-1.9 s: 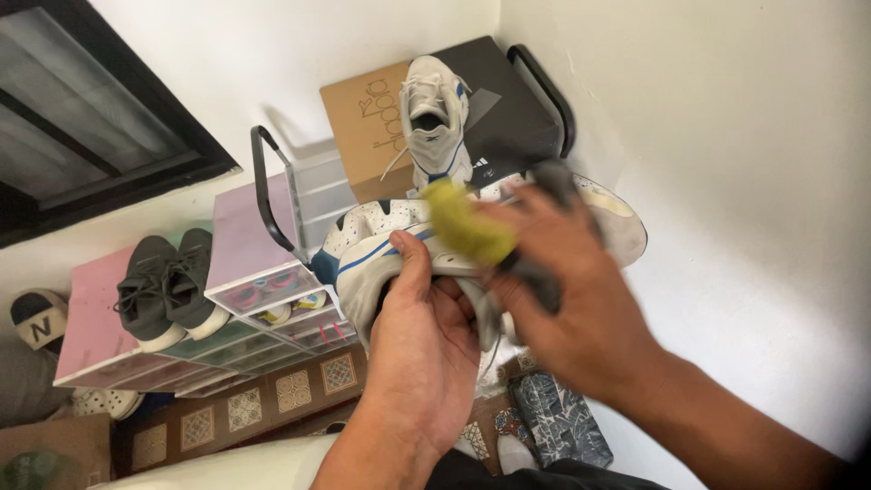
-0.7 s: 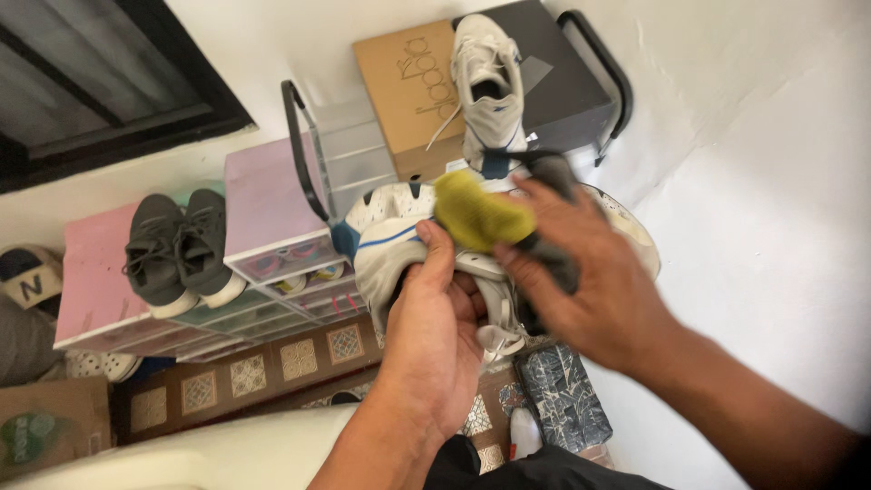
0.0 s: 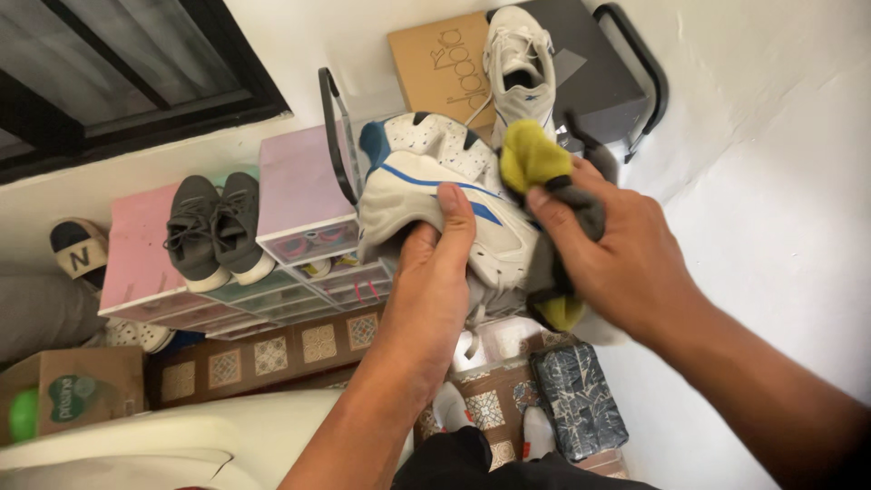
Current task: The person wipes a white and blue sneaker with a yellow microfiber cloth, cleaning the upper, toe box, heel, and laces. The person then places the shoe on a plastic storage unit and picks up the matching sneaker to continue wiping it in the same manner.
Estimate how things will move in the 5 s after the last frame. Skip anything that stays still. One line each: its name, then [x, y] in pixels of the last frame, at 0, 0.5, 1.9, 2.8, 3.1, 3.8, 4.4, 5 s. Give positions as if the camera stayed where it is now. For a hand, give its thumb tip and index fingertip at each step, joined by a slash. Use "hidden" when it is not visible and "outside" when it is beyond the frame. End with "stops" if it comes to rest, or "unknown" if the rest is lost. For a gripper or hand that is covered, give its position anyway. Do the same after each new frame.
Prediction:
white and blue sneaker: [463, 204] [522, 340] [530, 332] [464, 273] [462, 244] [444, 227] [433, 211] [396, 264]
yellow and gray microfiber cloth: [555, 197] [511, 183] [463, 179] [508, 217] [521, 216] [509, 159] [518, 157] [415, 166]
left hand: [447, 187]/[485, 210] [478, 190]/[490, 289] [497, 200]/[527, 273] [429, 202]/[460, 255] [444, 152]/[451, 199] [381, 49]/[445, 79] [342, 21]/[411, 39] [298, 1]/outside
right hand: [540, 210]/[535, 195] [496, 206]/[476, 155] [459, 191]/[461, 192] [505, 203]/[506, 205] [487, 202]/[492, 206] [512, 197]/[482, 190] [511, 172]/[485, 165] [494, 215]/[448, 184]

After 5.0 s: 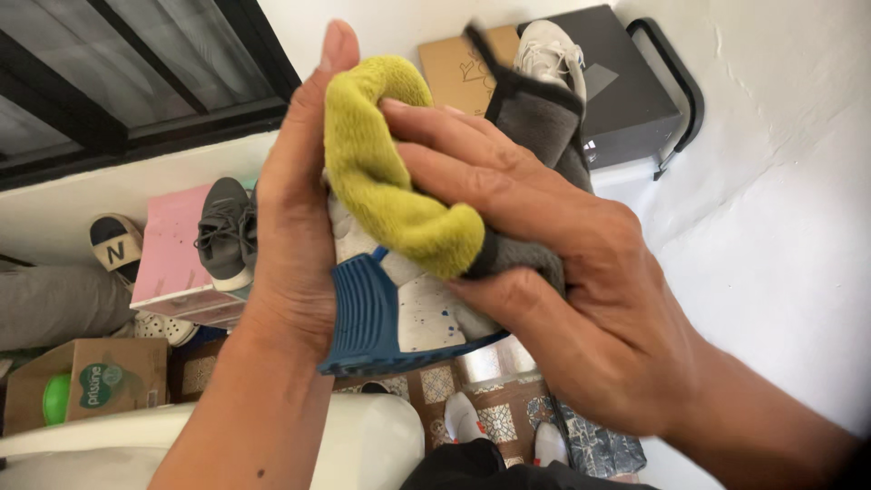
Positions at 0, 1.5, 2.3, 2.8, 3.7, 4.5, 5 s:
white and blue sneaker: [408, 286] [456, 304] [438, 283] [440, 281] [533, 309] [481, 279] [474, 242]
yellow and gray microfiber cloth: [429, 184] [488, 242] [495, 233] [494, 218] hidden [546, 217] [543, 182]
left hand: [311, 23]/[370, 18] [397, 175]/[448, 213] [362, 119]/[437, 169] [369, 101]/[443, 164] [567, 209]/[546, 232] [439, 248]/[429, 182] [452, 248]/[461, 193]
right hand: [510, 234]/[462, 201] [517, 298]/[489, 239] [538, 270]/[505, 246] [508, 255]/[477, 210] [538, 196]/[485, 214] [500, 215]/[484, 225] [531, 206]/[539, 161]

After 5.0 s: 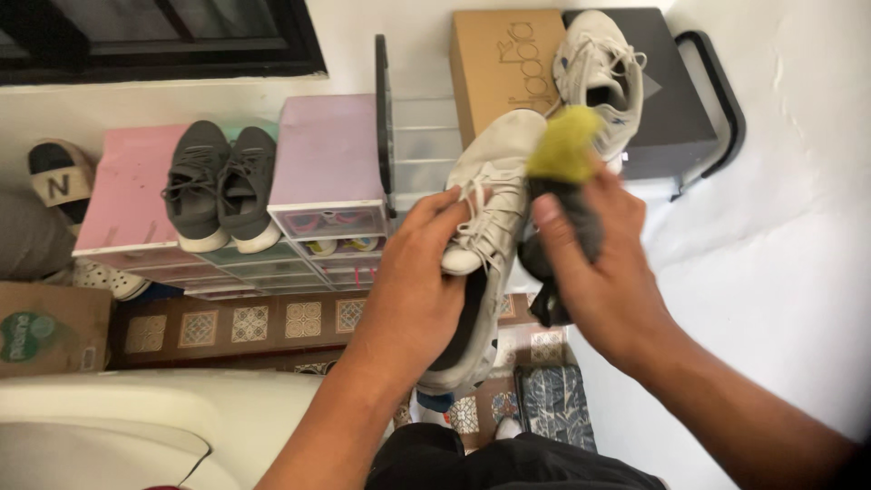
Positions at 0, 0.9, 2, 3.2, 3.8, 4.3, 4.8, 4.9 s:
white and blue sneaker: [487, 245] [517, 280] [530, 288] [528, 292] [513, 284] [517, 280] [541, 281] [540, 269]
yellow and gray microfiber cloth: [562, 191] [546, 205] [555, 169] [556, 180] [545, 220] [553, 175] [581, 155] [580, 129]
left hand: [465, 249]/[479, 194] [498, 274]/[531, 232] [497, 282]/[548, 225] [500, 273]/[547, 226] [500, 261]/[533, 222] [488, 261]/[536, 212] [502, 275]/[557, 220] [504, 259]/[552, 201]
right hand: [548, 214]/[559, 169] [557, 232]/[538, 212] [566, 176]/[551, 166] [564, 195]/[551, 184] [554, 234]/[536, 207] [556, 203]/[557, 166] [597, 146]/[601, 106] [599, 154]/[614, 110]

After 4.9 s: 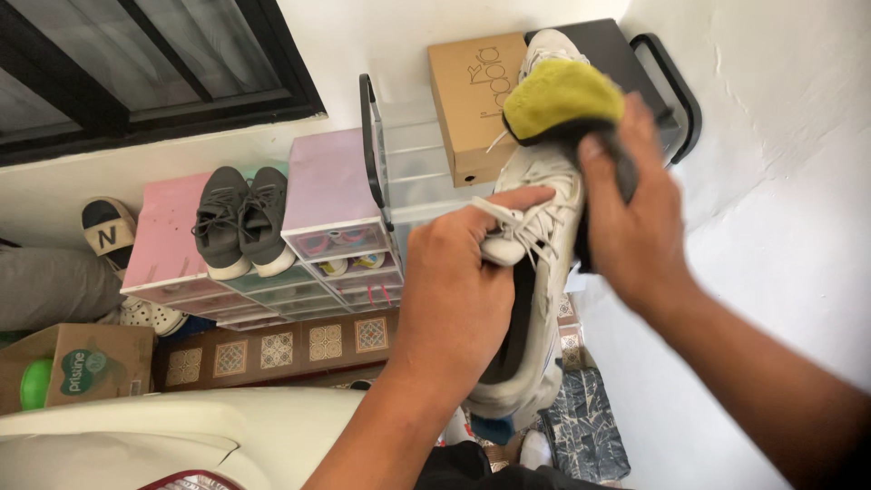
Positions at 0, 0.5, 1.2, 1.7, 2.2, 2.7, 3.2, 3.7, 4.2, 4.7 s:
white and blue sneaker: [533, 259] [529, 243] [529, 247] [532, 259] [535, 266] [551, 276] [544, 271] [506, 280] [427, 196] [423, 168]
yellow and gray microfiber cloth: [572, 122] [563, 120] [547, 170] [545, 159] [551, 155] [571, 157] [575, 143] [530, 178] [524, 351] [529, 332]
left hand: [498, 251]/[543, 192] [493, 217]/[525, 164] [492, 210]/[509, 165] [499, 214]/[520, 172] [504, 223]/[531, 182] [523, 238]/[555, 193] [514, 269]/[560, 213] [481, 260]/[521, 210] [391, 180]/[392, 153] [417, 180]/[367, 163]
right hand: [589, 146]/[605, 103] [563, 158]/[582, 97] [548, 235]/[557, 176] [559, 214]/[578, 160] [557, 193]/[571, 136] [578, 158]/[588, 114] [596, 142]/[606, 118] [552, 185]/[540, 167] [514, 256]/[481, 256] [470, 245]/[464, 231]

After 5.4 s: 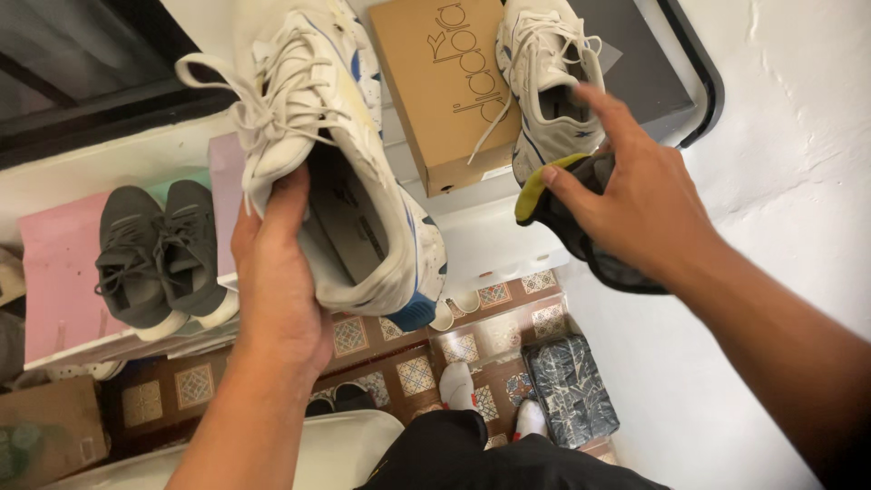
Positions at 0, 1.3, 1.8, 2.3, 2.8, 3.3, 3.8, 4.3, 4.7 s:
white and blue sneaker: [333, 157] [256, 194] [183, 400] stops
white and blue sneaker: [551, 88] [507, 78] [468, 190] [586, 482] outside outside [506, 470] outside [492, 487]
yellow and gray microfiber cloth: [572, 211] [562, 239] [552, 385] [522, 242] [501, 296] [470, 336] [607, 266] [574, 251] [556, 261]
left hand: [293, 167]/[292, 140] [213, 153]/[203, 155] [370, 136]/[451, 139] [485, 280]/[550, 280] [484, 341]/[510, 296] [438, 355]/[480, 304] [414, 340]/[488, 318] [411, 341]/[524, 338] [382, 342]/[498, 313]
right hand: [544, 171]/[575, 88] [553, 209]/[567, 185] [556, 341]/[548, 309] [585, 331]/[561, 264] [545, 349]/[492, 323] [556, 352]/[512, 322] [649, 262]/[638, 225] [563, 269]/[548, 203] [546, 264]/[540, 234]

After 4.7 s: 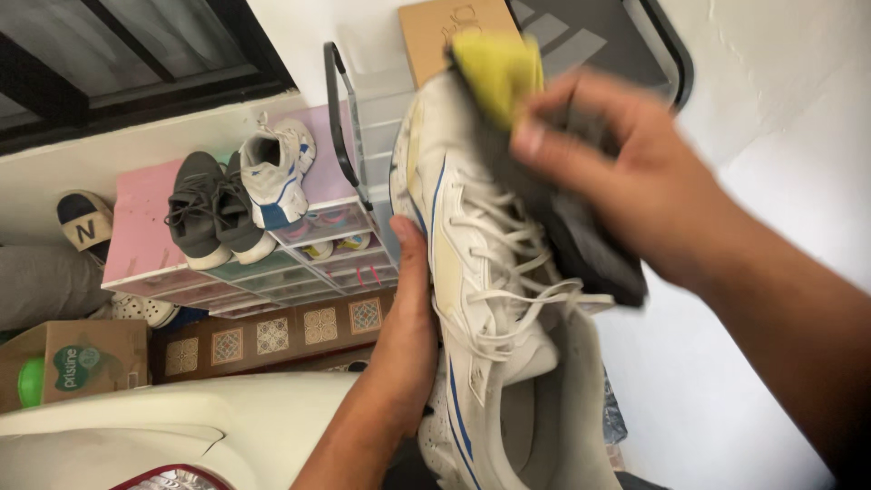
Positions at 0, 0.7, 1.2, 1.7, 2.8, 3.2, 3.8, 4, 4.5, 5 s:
white and blue sneaker: [490, 286] [481, 270] [496, 271] [500, 282] [476, 269] [471, 264] [468, 260] [477, 266] [452, 252] [443, 251]
yellow and gray microfiber cloth: [538, 143] [504, 101] [520, 96] [512, 91] [486, 117] [489, 113] [509, 126] [533, 149] [524, 167] [515, 183]
left hand: [399, 220]/[496, 229] [392, 218]/[484, 224] [403, 217]/[493, 224] [409, 219]/[497, 231] [382, 211]/[472, 214] [384, 215]/[479, 217] [387, 224]/[477, 225] [387, 222]/[473, 221] [363, 214]/[451, 207] [348, 210]/[436, 199]
right hand: [528, 139]/[524, 127] [502, 98]/[495, 78] [507, 67]/[506, 51] [508, 100]/[501, 73] [489, 148]/[481, 130] [504, 134]/[495, 121] [517, 149]/[505, 136] [522, 156]/[519, 159] [506, 164]/[505, 176] [492, 168]/[486, 181]

